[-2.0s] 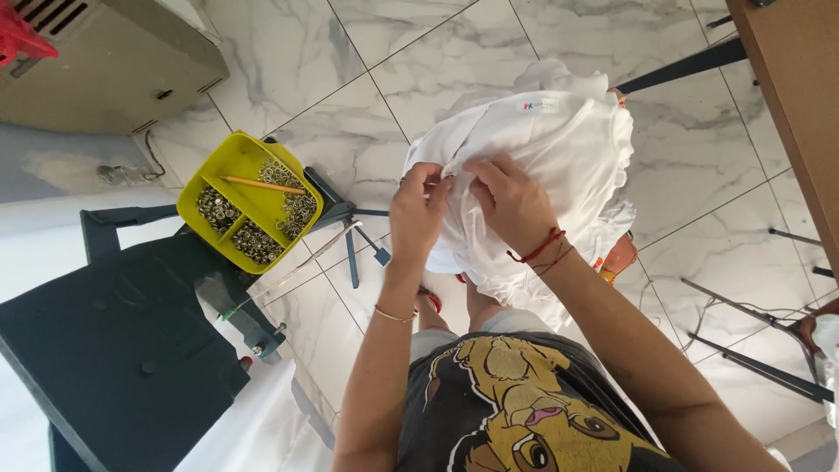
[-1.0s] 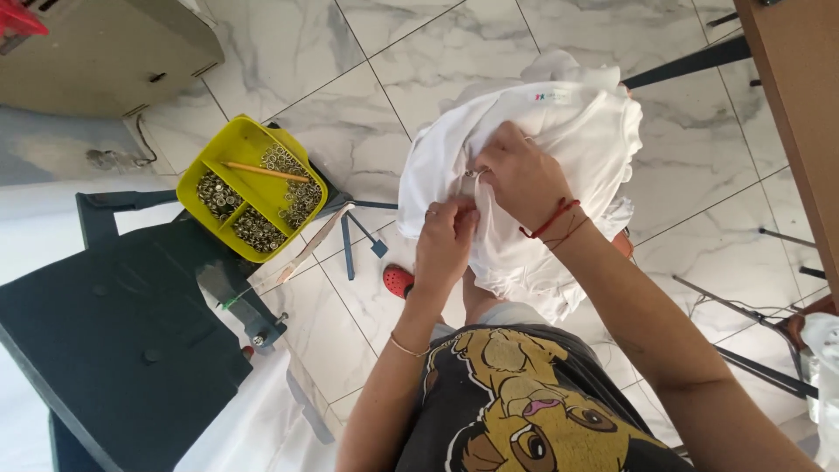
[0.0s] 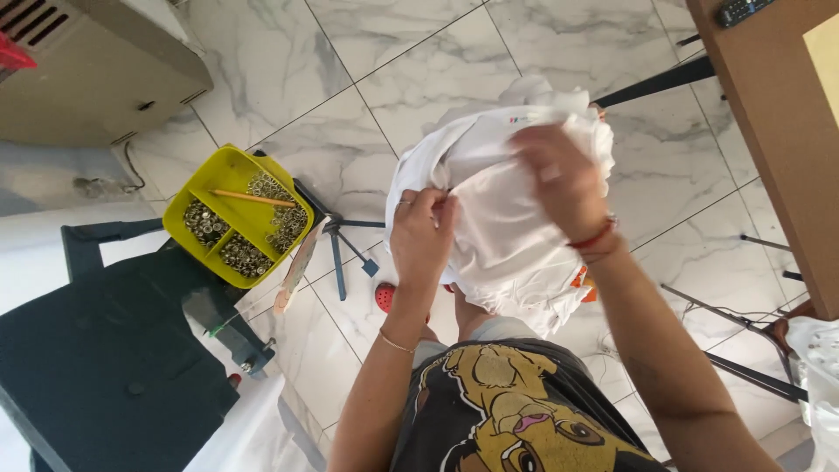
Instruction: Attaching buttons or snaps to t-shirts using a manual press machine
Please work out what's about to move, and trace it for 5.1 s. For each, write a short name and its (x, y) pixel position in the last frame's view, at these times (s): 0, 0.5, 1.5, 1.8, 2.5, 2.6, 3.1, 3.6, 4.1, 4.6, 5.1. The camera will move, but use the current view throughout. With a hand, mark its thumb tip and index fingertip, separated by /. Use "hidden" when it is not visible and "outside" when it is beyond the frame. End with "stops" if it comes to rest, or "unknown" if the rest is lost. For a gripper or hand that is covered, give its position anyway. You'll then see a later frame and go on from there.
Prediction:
white baby shirt with orange teddy bear print: (496, 190) (503, 183) (502, 172) (505, 168) (505, 178) (505, 177) (507, 188) (507, 170) stops
left hand: (455, 201)/(445, 201) (443, 203)/(439, 204) (444, 200)/(436, 197) (449, 190)/(442, 187) (448, 211)/(440, 205) (450, 211)/(442, 203) (448, 194)/(438, 191) (447, 193)/(448, 179) (435, 191)/(432, 179) (442, 196)/(428, 184) (445, 198)/(427, 186)
right hand: (527, 150)/(513, 151) (582, 114)/(584, 114) (460, 202)/(461, 185) (445, 208)/(464, 189) (454, 225)/(467, 198) (461, 223)/(467, 192) (581, 122)/(587, 103) (463, 200)/(471, 192) (440, 217)/(455, 182) (454, 208)/(463, 181) (449, 206)/(466, 182)

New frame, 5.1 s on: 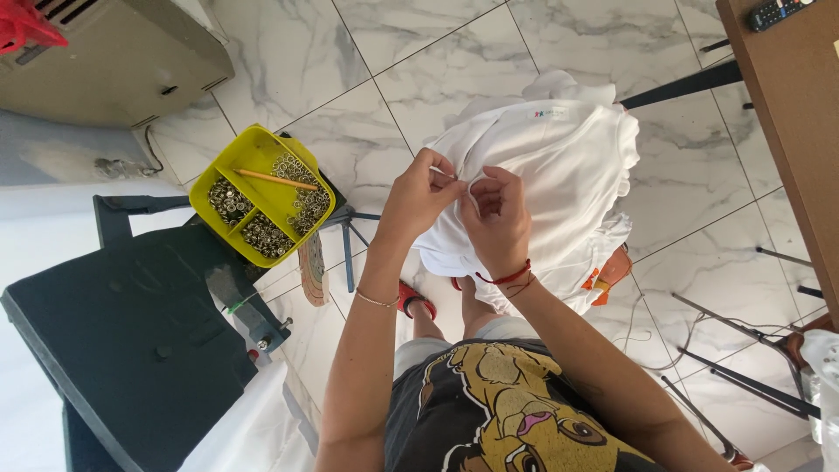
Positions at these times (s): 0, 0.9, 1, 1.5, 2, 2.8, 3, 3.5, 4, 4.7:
white baby shirt with orange teddy bear print: (531, 164) outside outside (286, 470) (277, 397) (273, 387) (284, 367) (270, 402) (248, 411) (247, 427)
left hand: (465, 187)/(447, 174) (353, 463)/(363, 427) (326, 454)/(333, 437) (263, 458)/(272, 442) (241, 376)/(251, 368) (259, 353)/(269, 345) (258, 349)/(268, 341) (248, 387)/(255, 378) (262, 425)/(254, 423) (265, 441)/(255, 448)
right hand: (468, 195)/(486, 171) (398, 436)/(401, 421) (364, 438)/(358, 424) (284, 444)/(274, 424) (251, 354)/(255, 340) (224, 368)/(221, 341) (274, 344)/(301, 317) (256, 382)/(267, 375) (259, 446)/(268, 445) (210, 201)/(233, 198)

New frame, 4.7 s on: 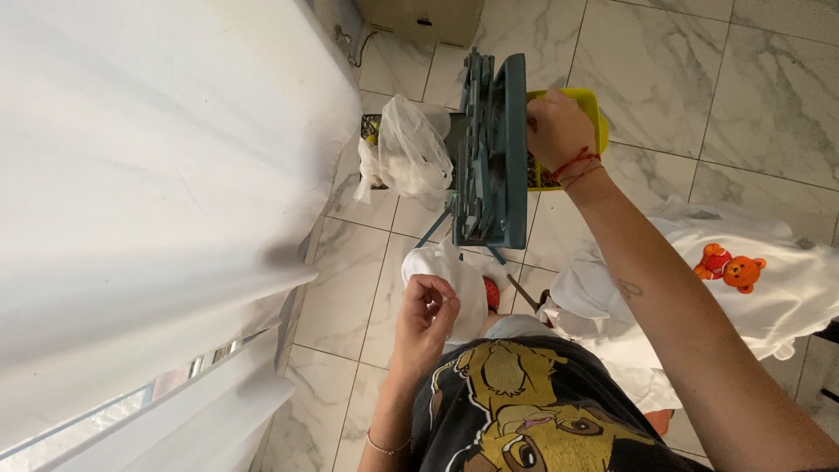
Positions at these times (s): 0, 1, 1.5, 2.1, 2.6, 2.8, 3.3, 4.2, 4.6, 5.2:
white baby shirt with orange teddy bear print: (452, 278) (448, 275) (459, 277) (449, 282) (445, 283) (439, 285) (448, 295) (756, 318) (747, 321) (740, 324)
left hand: (453, 298)/(448, 297) (451, 293)/(445, 285) (458, 294)/(452, 287) (450, 299)/(445, 289) (446, 298)/(442, 290) (442, 302)/(438, 294) (449, 322)/(447, 315) (718, 282)/(717, 273) (726, 253)/(713, 228) (712, 246)/(720, 236)
right hand: (515, 115)/(526, 126) (486, 236)/(478, 214) (553, 157)/(554, 154) (552, 158)/(551, 150) (486, 203)/(493, 210) (492, 208)/(493, 209) (518, 239)/(508, 233) outside outside outside

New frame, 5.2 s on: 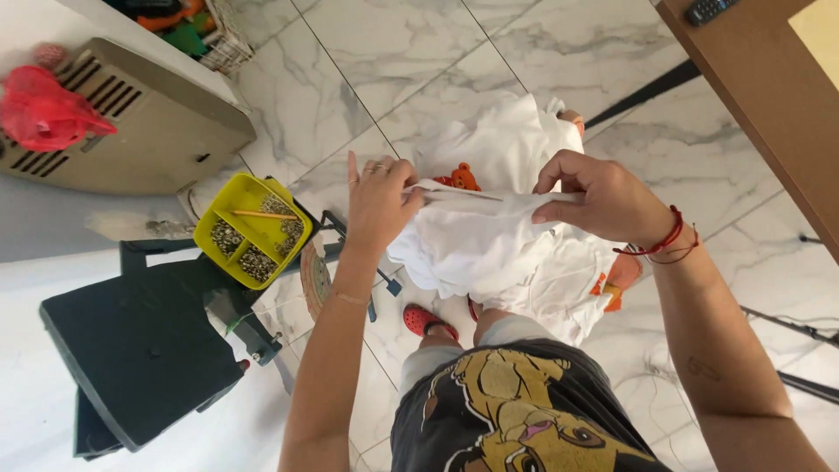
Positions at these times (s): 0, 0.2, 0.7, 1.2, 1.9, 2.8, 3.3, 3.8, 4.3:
white baby shirt with orange teddy bear print: (472, 239) (475, 239) (473, 195) (466, 193) (466, 197) (454, 206) (453, 222) (403, 202) (453, 199)
left hand: (418, 191)/(409, 185) (392, 204)/(383, 215) (460, 231)/(411, 201) (427, 246)/(439, 255) (459, 252)/(467, 275) (417, 267)/(417, 272) (378, 212)/(377, 221) (386, 225)/(351, 211) (418, 220)/(421, 226)
right hand: (542, 215)/(546, 191) (556, 219)/(558, 209) (532, 191)/(533, 184) (514, 207)/(516, 201) (521, 211)/(526, 223) (473, 155)/(477, 137) (420, 182)/(411, 179) (400, 175)/(403, 167) (456, 210)/(480, 173)

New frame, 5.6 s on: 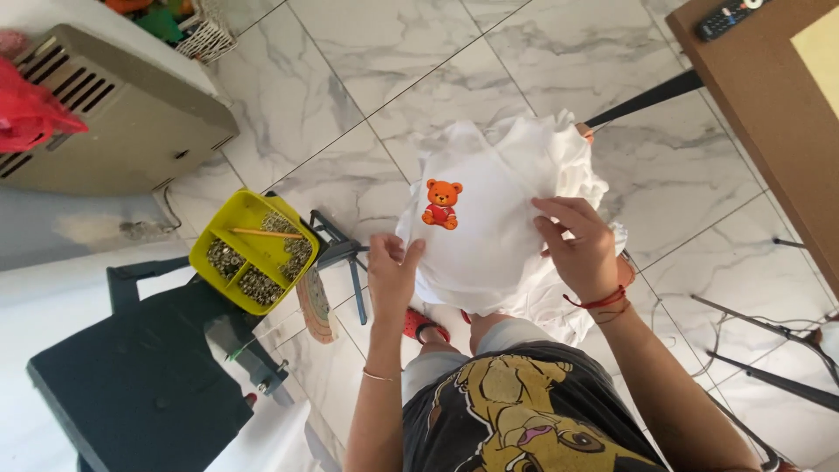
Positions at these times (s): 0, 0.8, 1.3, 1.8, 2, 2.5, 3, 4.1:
white baby shirt with orange teddy bear print: (482, 216) (485, 197) (482, 202) (483, 199) (475, 215) (379, 319) (320, 455) (282, 406)
left hand: (422, 241)/(399, 244) (536, 222)/(525, 214) (541, 222)/(522, 207) (540, 229)/(524, 212) (518, 258)/(500, 242) (378, 359)/(380, 347) (293, 434)/(298, 423) (254, 400)/(263, 401)
right hand: (541, 220)/(536, 204) (548, 202)/(555, 197) (542, 203)/(544, 208) (540, 214)/(542, 220) (512, 242)/(515, 246) (398, 357)/(404, 359) (306, 417)/(314, 415) (269, 376)/(291, 381)

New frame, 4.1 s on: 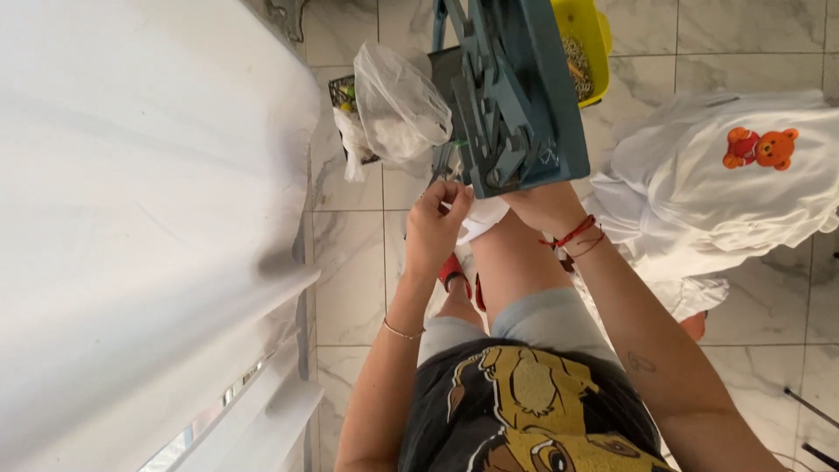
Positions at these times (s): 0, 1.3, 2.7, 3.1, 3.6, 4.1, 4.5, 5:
white baby shirt with orange teddy bear print: (482, 216) (613, 246) (661, 303) (701, 316) (745, 386) (764, 382) outside (817, 297)
left hand: (466, 194)/(466, 201) (635, 216)/(625, 214) (616, 312)/(624, 297) (678, 332)/(677, 317) (734, 395)/(685, 361) (719, 359)/(716, 317) (792, 292)/(799, 289) (766, 264)/(830, 240)
right hand: (488, 181)/(504, 200) (601, 238)/(610, 224) (647, 376)/(644, 364) (697, 373)/(695, 368) (789, 398)/(781, 387) outside outside outside

